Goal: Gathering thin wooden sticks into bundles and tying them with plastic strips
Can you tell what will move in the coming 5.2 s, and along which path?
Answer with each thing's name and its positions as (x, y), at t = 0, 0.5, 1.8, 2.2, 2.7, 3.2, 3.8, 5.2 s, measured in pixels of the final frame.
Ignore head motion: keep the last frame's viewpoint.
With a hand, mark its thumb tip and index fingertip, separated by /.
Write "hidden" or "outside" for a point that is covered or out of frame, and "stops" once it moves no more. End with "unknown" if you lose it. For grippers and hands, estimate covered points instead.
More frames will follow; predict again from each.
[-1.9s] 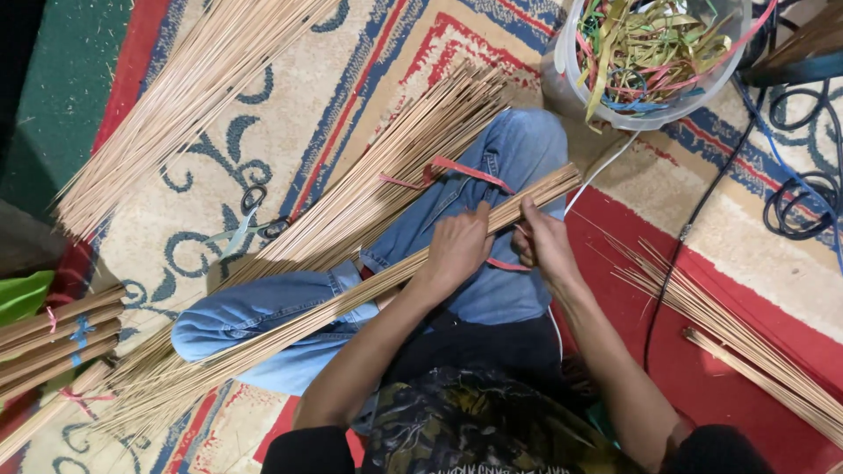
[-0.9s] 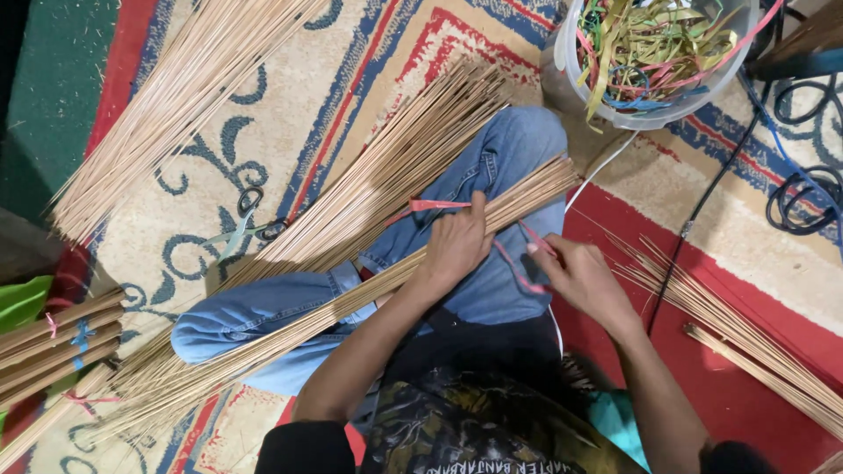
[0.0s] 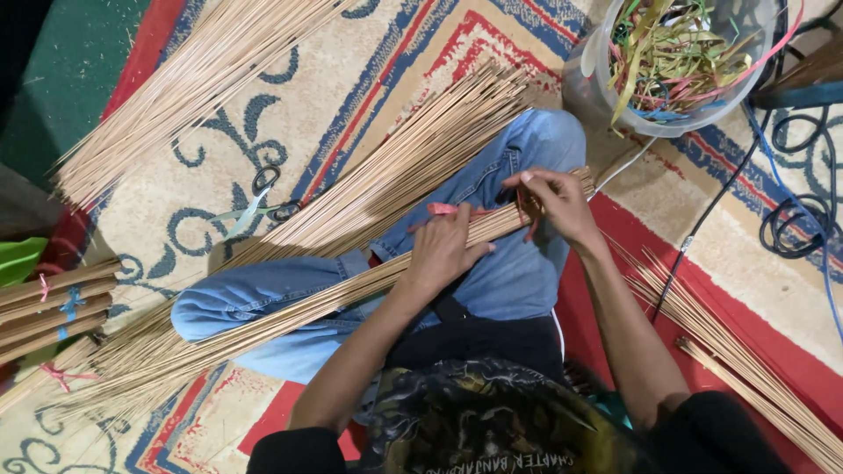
bundle of thin wooden sticks: (340, 295) (329, 303) (337, 291) (335, 292) (342, 287) (337, 291) (335, 300) (322, 304)
pink plastic strip: (479, 212) (457, 221) (457, 187) (474, 194) (462, 201) (462, 205) (481, 219) (473, 212)
left hand: (491, 250)/(473, 218) (482, 248)/(472, 235) (502, 229)/(476, 233) (497, 231)/(484, 236) (493, 230)/(477, 237) (483, 227)/(477, 224) (494, 241)/(482, 244) (494, 244)/(478, 246)
right hand: (520, 174)/(504, 179) (475, 221)/(462, 227) (473, 168)/(463, 148) (465, 171)/(459, 157) (544, 214)/(539, 206) (501, 232)/(508, 240) (510, 264)/(523, 273) (481, 190)/(475, 199)

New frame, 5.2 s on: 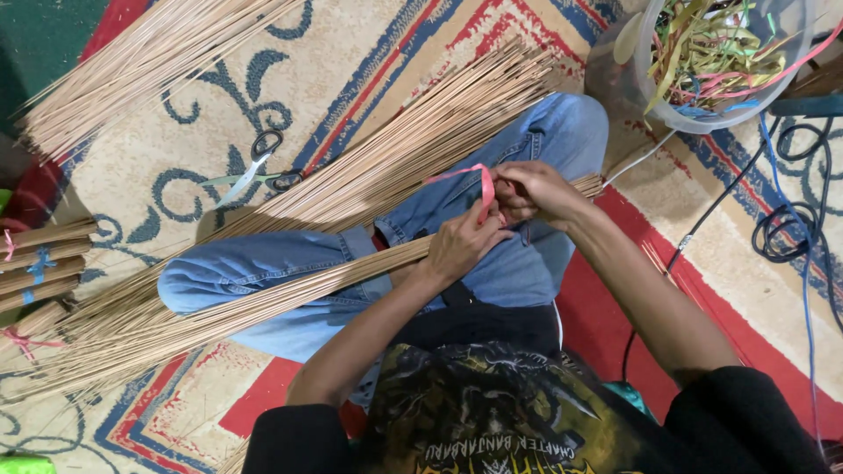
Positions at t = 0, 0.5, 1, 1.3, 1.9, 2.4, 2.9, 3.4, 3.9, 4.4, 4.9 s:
bundle of thin wooden sticks: (327, 280) (322, 282) (318, 285) (320, 284) (323, 289) (338, 290) (361, 268) (370, 269) (376, 275) (319, 283) (314, 286)
pink plastic strip: (487, 195) (495, 203) (480, 194) (492, 200) (484, 196) (486, 200) (494, 187) (498, 196) (514, 210) (509, 202) (502, 187)
left hand: (511, 229)/(493, 230) (503, 221)/(486, 235) (496, 221)/(489, 228) (513, 235)/(492, 231) (507, 224)/(490, 242) (519, 219)/(492, 235) (520, 197)/(496, 205) (512, 209)/(490, 220) (524, 223)/(499, 232) (516, 220)/(507, 218) (514, 218)/(497, 225)
right hand: (498, 173)/(491, 182) (528, 231)/(519, 243) (496, 161)/(499, 181) (485, 164)/(479, 176) (584, 97)/(554, 85) (482, 222)/(471, 187) (525, 217)/(517, 227) (532, 233)/(529, 237) (535, 241)/(531, 250) (540, 213)/(535, 229) (502, 165)/(506, 187)

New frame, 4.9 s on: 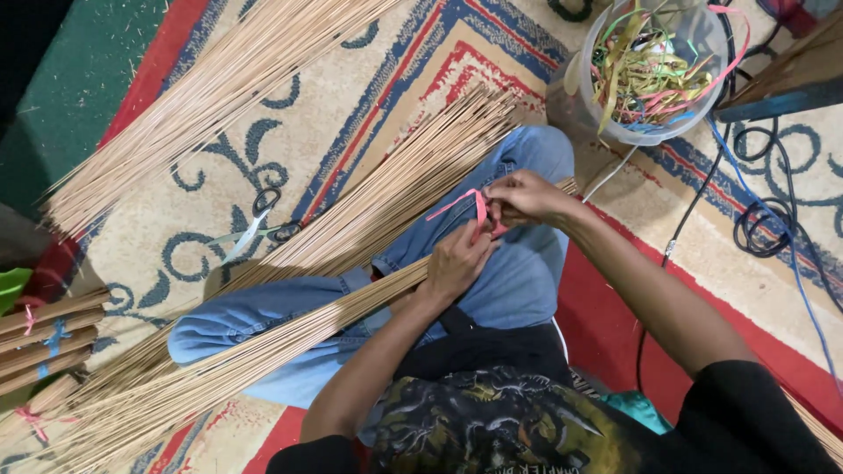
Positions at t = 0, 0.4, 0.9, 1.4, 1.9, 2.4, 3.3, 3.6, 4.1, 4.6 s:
pink plastic strip: (483, 213) (490, 217) (485, 216) (488, 219) (490, 218) (488, 217) (492, 232) (490, 232) (488, 233) (497, 235)
left hand: (498, 240)/(484, 248) (496, 240)/(484, 248) (498, 239)/(478, 253) (479, 210)/(464, 224) (487, 198)/(479, 195) (494, 178)/(495, 163) (510, 275)/(526, 262) (512, 294)/(523, 276) (458, 232)/(453, 221) (495, 229)/(501, 219)
right hand: (481, 195)/(487, 214) (485, 184)/(479, 181) (507, 242)/(493, 226) (500, 237)/(495, 228) (501, 236)/(497, 226) (500, 239)/(496, 229) (496, 242)/(492, 226) (490, 245)/(490, 225) (481, 239)/(490, 223) (493, 243)/(501, 230)

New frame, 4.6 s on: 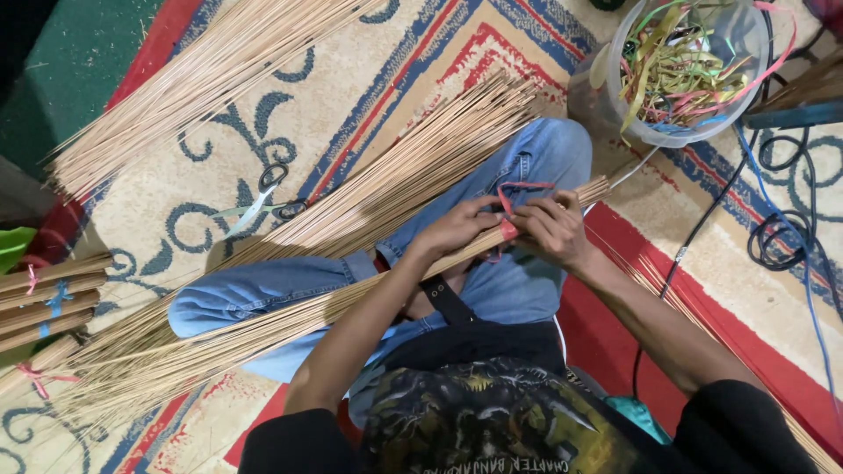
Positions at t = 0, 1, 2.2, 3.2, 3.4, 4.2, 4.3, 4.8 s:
bundle of thin wooden sticks: (329, 307) (334, 302) (333, 301) (341, 301) (343, 298) (356, 295) stops
left hand: (507, 221)/(514, 211) (512, 240)/(520, 232) (504, 235)/(487, 218) (518, 236)/(512, 218) (520, 230)/(515, 211) (522, 236)/(521, 216) stops
right hand: (504, 235)/(513, 223) (507, 236)/(510, 213) (505, 245)/(503, 218) (539, 242)/(528, 225) (566, 240)/(544, 221) (531, 223)/(524, 228) (528, 225)/(525, 231) (521, 221)/(527, 225)

